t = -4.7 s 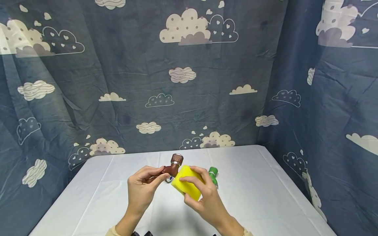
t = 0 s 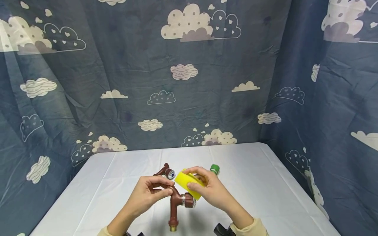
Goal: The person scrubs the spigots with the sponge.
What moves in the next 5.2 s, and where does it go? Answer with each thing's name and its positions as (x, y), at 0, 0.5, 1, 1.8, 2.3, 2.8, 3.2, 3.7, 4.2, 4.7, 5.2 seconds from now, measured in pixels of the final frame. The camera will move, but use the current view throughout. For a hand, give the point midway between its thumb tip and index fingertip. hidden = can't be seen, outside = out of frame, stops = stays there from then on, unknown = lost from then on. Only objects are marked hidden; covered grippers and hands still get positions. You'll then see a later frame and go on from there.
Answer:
brown spigot with ribbed knob: (175, 199) (174, 188) (173, 180) (172, 192) (174, 193) (169, 177) (163, 172) (170, 178) (165, 168) (164, 167) (172, 174)
yellow sponge: (190, 184) (187, 181) (195, 174) (194, 180) (189, 181) (183, 185) (186, 186) (189, 181) (193, 183) (195, 182) (199, 175)
left hand: (180, 187) (174, 176) (170, 175) (171, 182) (175, 182) (167, 172) (160, 167) (166, 171) (161, 166) (162, 168) (175, 177)
right hand: (190, 177) (188, 183) (196, 172) (197, 172) (189, 182) (183, 189) (187, 190) (192, 184) (195, 185) (198, 180) (203, 169)

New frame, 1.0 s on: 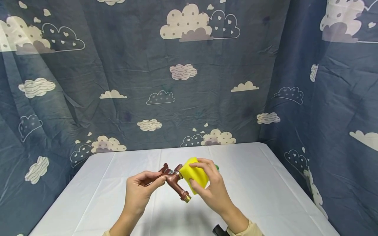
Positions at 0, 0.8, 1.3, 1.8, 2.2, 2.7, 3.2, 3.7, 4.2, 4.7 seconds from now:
brown spigot with ribbed knob: (172, 180) (171, 192) (173, 194) (168, 177) (162, 172) (169, 178) (164, 168) (163, 167) (171, 174) (176, 182)
yellow sponge: (194, 174) (194, 180) (188, 181) (183, 185) (185, 186) (188, 181) (192, 183) (194, 182) (198, 175) (196, 175)
left hand: (170, 175) (171, 183) (174, 182) (166, 172) (159, 167) (165, 172) (160, 166) (161, 168) (174, 177) (181, 176)
right hand: (196, 172) (196, 172) (188, 182) (183, 189) (186, 190) (191, 184) (194, 185) (197, 180) (203, 169) (199, 169)

